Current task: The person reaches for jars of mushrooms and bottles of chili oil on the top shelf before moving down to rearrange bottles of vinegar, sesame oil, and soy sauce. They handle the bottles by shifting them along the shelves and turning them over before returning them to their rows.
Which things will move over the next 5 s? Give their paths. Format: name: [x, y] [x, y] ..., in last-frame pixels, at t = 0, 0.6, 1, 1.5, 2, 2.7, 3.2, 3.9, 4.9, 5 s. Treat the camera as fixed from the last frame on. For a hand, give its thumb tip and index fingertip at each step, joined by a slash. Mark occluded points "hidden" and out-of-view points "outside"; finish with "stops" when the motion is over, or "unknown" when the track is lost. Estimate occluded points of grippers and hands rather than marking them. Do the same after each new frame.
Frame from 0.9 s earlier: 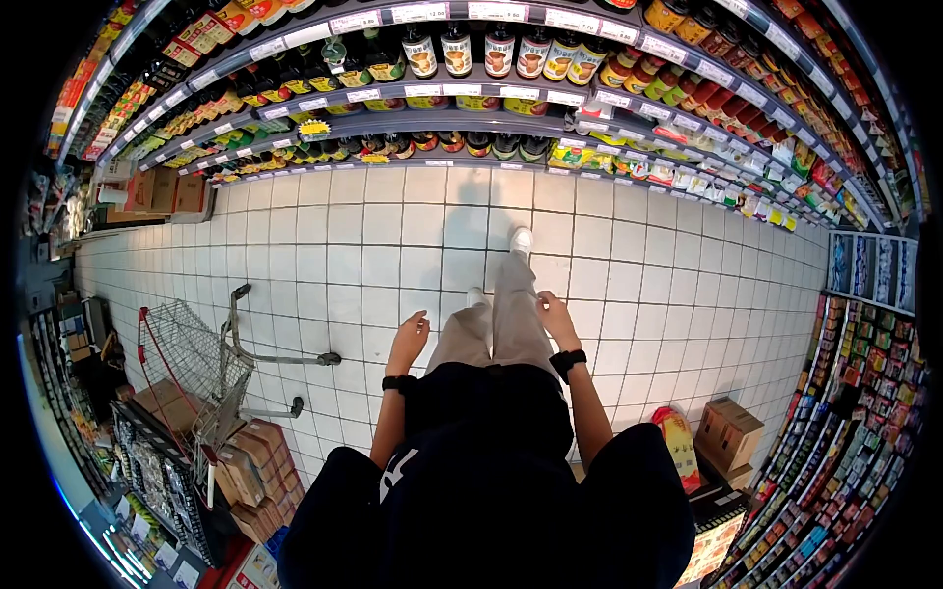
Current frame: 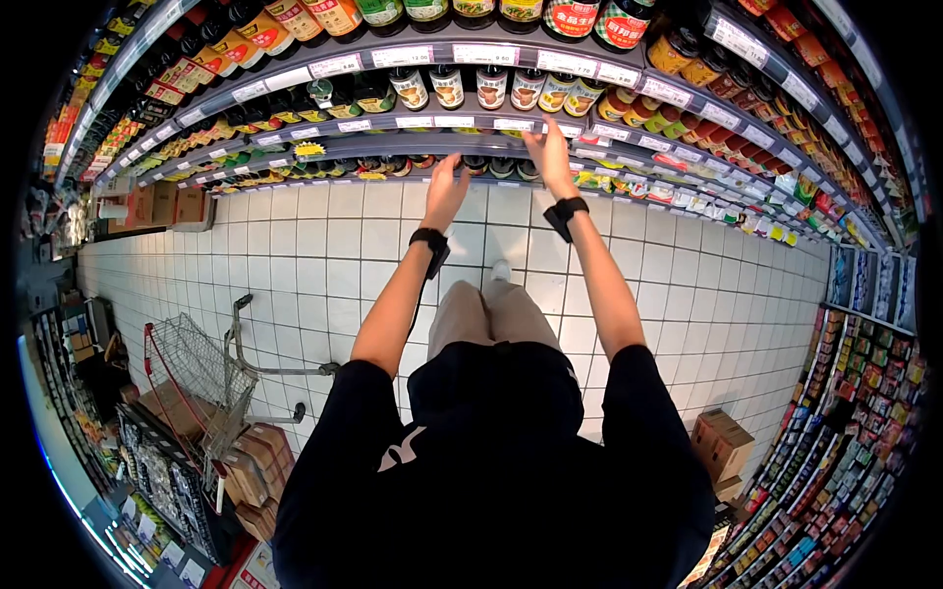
left hand: [467, 166]/[458, 148] [504, 78]/[492, 59] [497, 81]/[498, 69] [494, 62]/[490, 67] [490, 80]/[496, 71] [438, 76]/[428, 65] [451, 72]/[446, 68] [445, 73]/[447, 73] [398, 80]/[385, 72] [405, 73]/[386, 68]
right hand: [522, 128]/[543, 111] [516, 70]/[523, 64] [526, 71]/[537, 71] [511, 65]/[522, 62] [527, 64]/[537, 62] [559, 77]/[565, 77] [558, 69]/[564, 71] [592, 79]/[595, 81] [585, 88]/[603, 80] [584, 102]/[605, 87]

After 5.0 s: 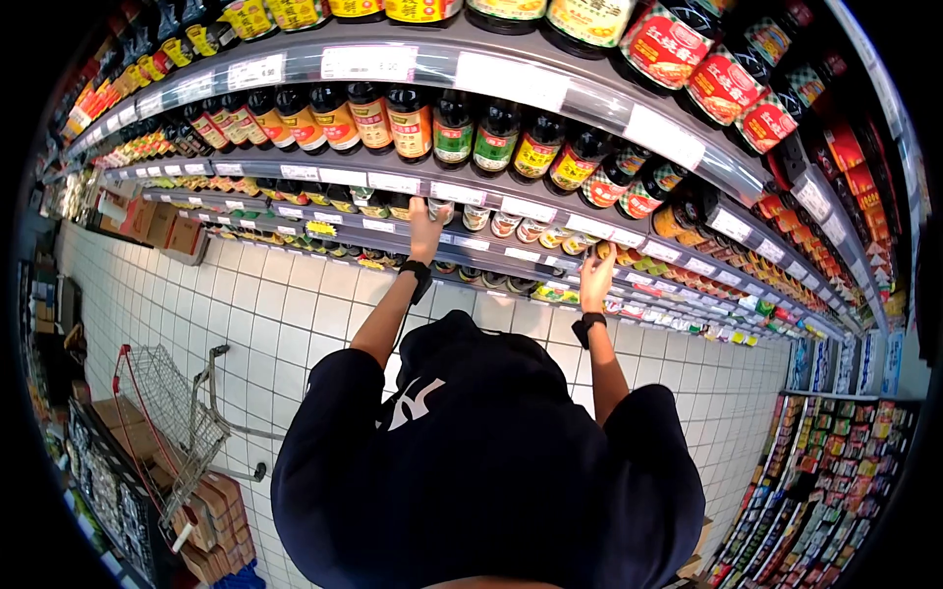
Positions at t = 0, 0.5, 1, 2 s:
left hand: [448, 201]/[431, 190] [446, 198]/[439, 193] [431, 216]/[417, 201] [347, 419]/[347, 411]
right hand: [592, 251]/[611, 239] [580, 284]/[590, 266] [576, 297]/[585, 280] [527, 390]/[523, 382]

